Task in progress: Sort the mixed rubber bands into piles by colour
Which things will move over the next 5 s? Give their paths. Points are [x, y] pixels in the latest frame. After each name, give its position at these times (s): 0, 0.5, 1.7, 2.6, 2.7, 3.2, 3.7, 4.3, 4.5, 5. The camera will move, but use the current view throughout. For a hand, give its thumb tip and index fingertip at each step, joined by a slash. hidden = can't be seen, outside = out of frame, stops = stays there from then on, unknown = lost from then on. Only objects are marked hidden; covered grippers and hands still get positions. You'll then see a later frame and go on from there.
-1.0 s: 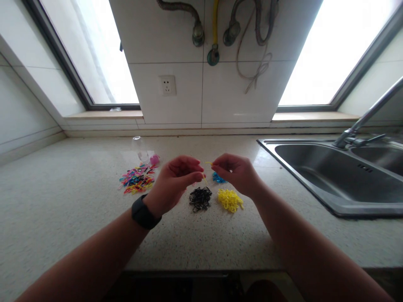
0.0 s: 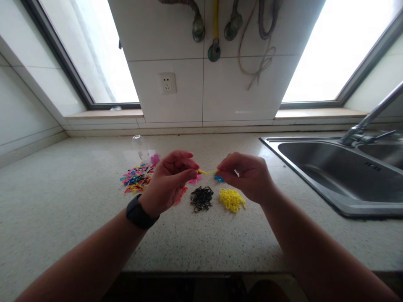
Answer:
yellow rubber band: [212, 173] [220, 152] [216, 154] [223, 174] [227, 182] [232, 192] hidden hidden hidden hidden
yellow rubber band: [202, 172] [227, 192] hidden hidden hidden hidden hidden hidden hidden hidden
left hand: [197, 173]/[190, 157] [227, 192]/[226, 189] [194, 173]/[192, 174] [177, 163]/[177, 164] [177, 162]/[177, 164] [177, 163]/[178, 164] [176, 161]/[176, 163] [147, 151]/[151, 155] [151, 154]/[154, 159] [151, 156]/[152, 162]
right hand: [216, 173]/[219, 171] [223, 156]/[226, 156] [219, 159]/[219, 161] [227, 175]/[228, 177] [231, 183]/[231, 184] [236, 192]/[234, 192] [229, 174]/[235, 180] [226, 166]/[231, 172] stops

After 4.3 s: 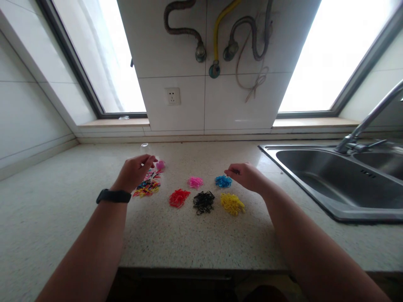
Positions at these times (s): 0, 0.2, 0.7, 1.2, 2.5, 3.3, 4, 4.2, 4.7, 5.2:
black rubber band: hidden hidden hidden hidden hidden [194, 173] [197, 176] [198, 176] [204, 191] hidden
left hand: [155, 158]/[157, 162] [157, 161]/[160, 165] [157, 163]/[158, 168] [154, 164]/[152, 170] [154, 176]/[151, 177] [190, 176]/[189, 177] [195, 180]/[195, 179] [195, 180]/[195, 179] [200, 193]/[200, 193] [204, 197]/[203, 197]
right hand: [226, 172]/[230, 178] [226, 172]/[230, 178] [224, 174]/[229, 180] [222, 175]/[228, 181] [221, 177]/[228, 182] [220, 178]/[226, 183] stops

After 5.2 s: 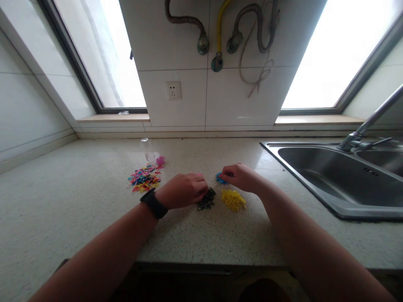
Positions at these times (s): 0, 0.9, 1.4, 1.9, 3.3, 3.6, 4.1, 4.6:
red rubber band: hidden hidden hidden hidden [173, 167] [203, 159] [211, 161] [211, 160]
left hand: [205, 193]/[205, 192] [198, 185]/[197, 185] [167, 159]/[169, 162] [151, 147]/[158, 157] [140, 149]/[153, 160] stops
right hand: [221, 176]/[228, 181] [220, 177]/[228, 182] [219, 177]/[228, 182] [207, 172]/[208, 176] [177, 168]/[177, 169] [205, 161]/[204, 163] [212, 162]/[212, 164] [212, 162]/[212, 165]

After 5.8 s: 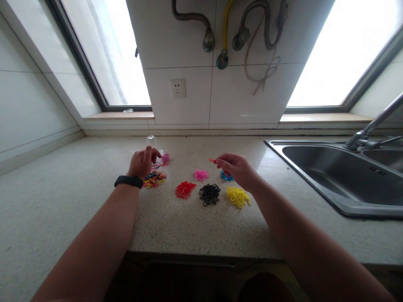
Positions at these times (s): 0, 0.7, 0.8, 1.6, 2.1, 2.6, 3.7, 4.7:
red rubber band: [213, 160] [208, 167] [204, 172] [184, 188] hidden hidden hidden hidden
left hand: [150, 147]/[161, 159] [150, 146]/[161, 159] [151, 146]/[162, 159] [154, 147]/[163, 159] [153, 147]/[162, 158] [161, 158]/[161, 161] [162, 164]/[161, 165] [160, 158]/[160, 160]
right hand: [216, 161]/[215, 165] [211, 167]/[210, 170] [207, 173]/[207, 175] [189, 190]/[192, 192] [194, 184]/[195, 186] [217, 164]/[214, 165] [233, 157]/[232, 157] [231, 158]/[231, 159]

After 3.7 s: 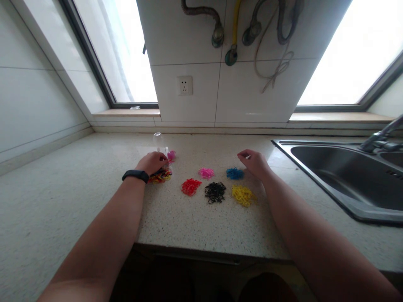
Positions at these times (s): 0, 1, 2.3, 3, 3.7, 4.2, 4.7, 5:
red rubber band: hidden hidden [193, 159] [201, 178] hidden hidden hidden hidden
left hand: [167, 161]/[167, 162] [166, 155]/[166, 157] [190, 157]/[190, 159] [195, 174]/[194, 175] [185, 174]/[187, 174] [159, 143]/[162, 151] stops
right hand: [240, 156]/[238, 156] [237, 157]/[237, 158] [236, 158]/[235, 159] [235, 159]/[234, 159] [235, 159]/[234, 160] [222, 155]/[221, 155] [176, 159]/[177, 159] [173, 161]/[174, 160]

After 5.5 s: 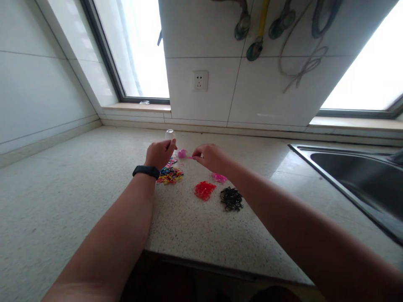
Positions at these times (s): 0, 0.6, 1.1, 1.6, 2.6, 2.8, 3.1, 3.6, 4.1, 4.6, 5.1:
pink rubber band: [190, 157] [242, 157] [240, 161] [239, 165] [236, 162] [233, 166] [224, 172] hidden hidden hidden hidden
left hand: [175, 141]/[176, 149] [180, 143]/[180, 151] [181, 144]/[180, 152] [181, 144]/[180, 152] [181, 144]/[180, 152] [181, 145]/[180, 153] [183, 145]/[181, 153] [183, 146]/[181, 153] [183, 145]/[182, 153] [183, 152]/[178, 161] [182, 164]/[178, 165]
right hand: [195, 158]/[194, 158] [243, 160]/[240, 160] [244, 162]/[242, 166] [244, 162]/[241, 169] [239, 166]/[235, 165] [235, 167]/[232, 168] [227, 169]/[225, 170] [231, 169]/[228, 170] [258, 155]/[253, 158] stops

